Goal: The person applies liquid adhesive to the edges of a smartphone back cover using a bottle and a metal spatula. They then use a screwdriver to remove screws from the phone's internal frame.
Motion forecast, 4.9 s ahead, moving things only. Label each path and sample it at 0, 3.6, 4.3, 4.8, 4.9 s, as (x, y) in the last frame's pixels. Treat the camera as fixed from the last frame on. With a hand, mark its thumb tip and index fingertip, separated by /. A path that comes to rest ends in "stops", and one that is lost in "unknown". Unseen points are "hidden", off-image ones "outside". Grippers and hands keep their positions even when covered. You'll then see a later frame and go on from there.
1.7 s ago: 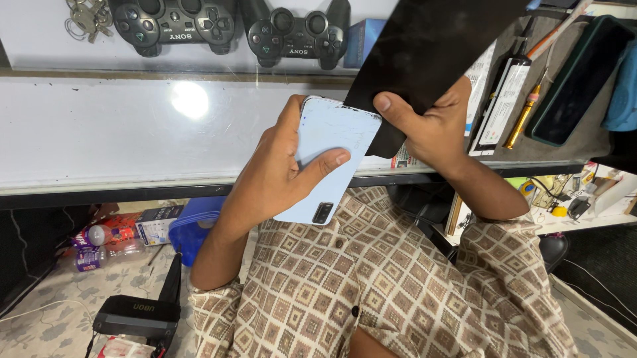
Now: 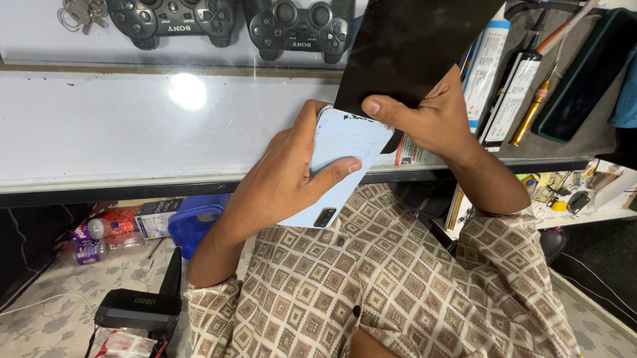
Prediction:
light blue smartphone: (336, 167) (307, 103) (321, 150) (325, 144) (325, 140)
thin black flexible sheet: (418, 48) (332, 3) (418, 40) (425, 36) (424, 33)
left hand: (359, 162)/(337, 116) (319, 78)/(315, 59) (348, 138)/(345, 121) (355, 134)/(351, 114) (356, 129)/(351, 109)

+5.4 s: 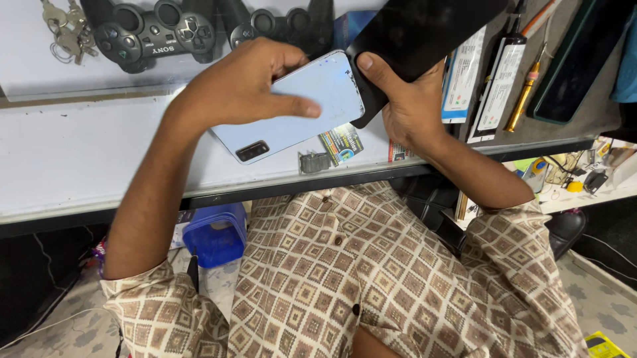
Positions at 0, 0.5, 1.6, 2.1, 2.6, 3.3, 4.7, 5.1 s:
light blue smartphone: (291, 107) (279, 29) hidden (303, 52) (327, 81) (315, 71) (296, 77) (294, 108)
thin black flexible sheet: (423, 35) (431, 23) hidden (431, 18) outside (463, 20) (415, 87) (424, 107)
left hand: (314, 116)/(304, 91) (248, 33)/(241, 9) unknown
right hand: (365, 60)/(378, 45) (400, 25)/(412, 2) unknown

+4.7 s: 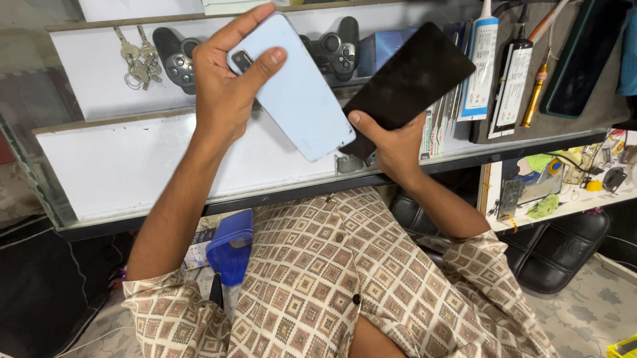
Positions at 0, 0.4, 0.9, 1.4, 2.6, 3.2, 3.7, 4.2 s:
light blue smartphone: (292, 87) (289, 114) (287, 103) (283, 74) (259, 59) (270, 58) (283, 67) (271, 66)
thin black flexible sheet: (406, 89) (415, 106) (419, 99) (422, 63) (368, 43) (375, 40) (370, 38) (339, 46)
metal tweezers: (450, 104) (450, 104) (450, 104) (450, 104) (450, 104) (450, 104) (450, 104) (444, 79)
left hand: (285, 56)/(272, 12) (274, 83)/(274, 36) (197, 61)/(270, 29) (198, 29)/(279, 25) (167, 17)/(244, 8) (180, 16)/(256, 13) (217, 13)/(282, 15) (187, 11)/(210, 6)
right hand: (354, 115)/(368, 100) (357, 140)/(370, 126) (356, 132)/(374, 118) (352, 97)/(368, 93) (318, 67)/(326, 60) (324, 61)/(336, 56) (326, 47)/(330, 40) (411, 102)/(441, 79)

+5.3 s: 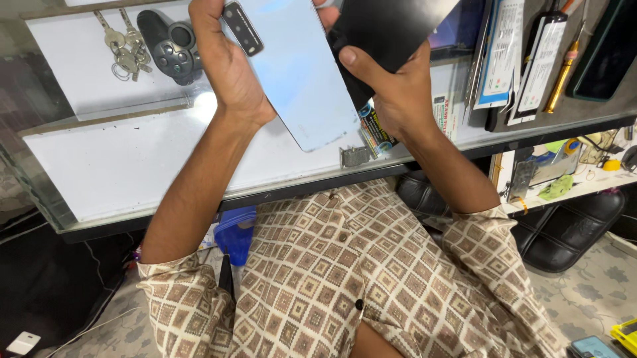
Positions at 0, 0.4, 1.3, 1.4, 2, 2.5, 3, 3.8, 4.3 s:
light blue smartphone: (294, 62) (295, 61) (304, 67) (305, 68) (304, 68) (258, 60) (301, 74) (306, 86) (307, 87)
thin black flexible sheet: (393, 28) (397, 27) (421, 30) (417, 31) (394, 32) (324, 25) (375, 40) (380, 62) (380, 65)
brown bottle with yellow label: hidden hidden hidden hidden hidden hidden (466, 18) (390, 22) (390, 24)
left hand: outside outside/(306, 4) (234, 0)/(315, 11) (244, 5)/(317, 15) (238, 4)/(298, 13) outside outside/(316, 9) outside/(327, 18) (244, 8)/(308, 22)
right hand: (349, 57)/(356, 24) (342, 54)/(353, 34) (350, 51)/(363, 39) (347, 48)/(355, 45) (370, 48)/(378, 27) unknown

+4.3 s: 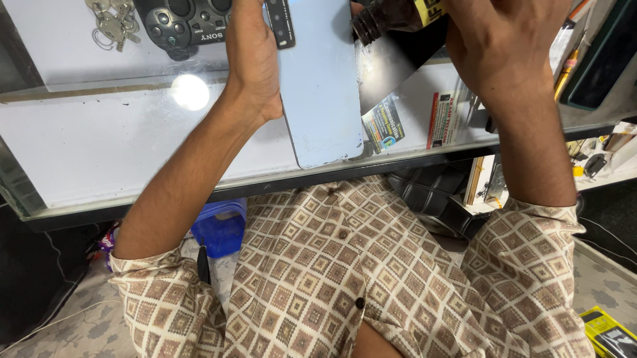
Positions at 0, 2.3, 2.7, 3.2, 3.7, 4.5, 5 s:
light blue smartphone: (318, 74) (313, 73) (334, 91) (345, 95) (344, 100) (344, 108) (337, 114)
thin black flexible sheet: (396, 56) (426, 41) (438, 65) (461, 82) (463, 79) (466, 71) (449, 59)
left hand: outside/(325, 3) outside/(345, 7) (289, 3)/(357, 18) (307, 23)/(376, 29) (314, 33)/(375, 41) (322, 33)/(380, 51) (326, 40)/(376, 57)
right hand: (468, 20)/(451, 5) (617, 19)/outside (397, 91)/(406, 63) (389, 95)/(416, 82) (388, 90)/(406, 76) (390, 84)/(415, 61) (384, 86)/(400, 59)

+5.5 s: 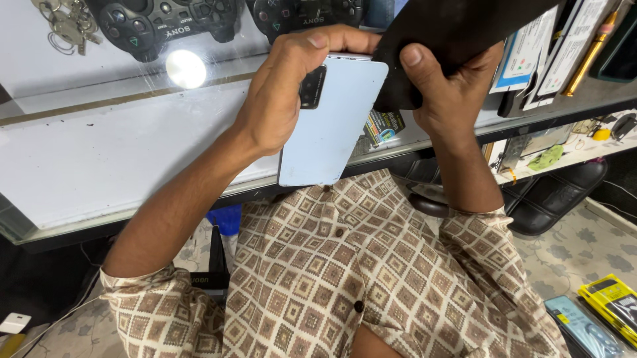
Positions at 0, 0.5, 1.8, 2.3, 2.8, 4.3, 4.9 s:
light blue smartphone: (331, 120) (329, 127) (328, 123) (315, 116) (320, 152) (334, 160) (334, 157)
thin black flexible sheet: (458, 30) (433, 28) (380, 25) (359, 16) (380, 38) (408, 97) (409, 96)
left hand: (319, 37)/(378, 50) (325, 48)/(379, 59) (306, 45)/(337, 60) (291, 12)/(352, 61) (298, 26)/(361, 113) (307, 34)/(375, 118) (304, 33)/(377, 109)
right hand: (410, 53)/(429, 33) (387, 61)/(396, 50) (382, 35)/(394, 15) unknown

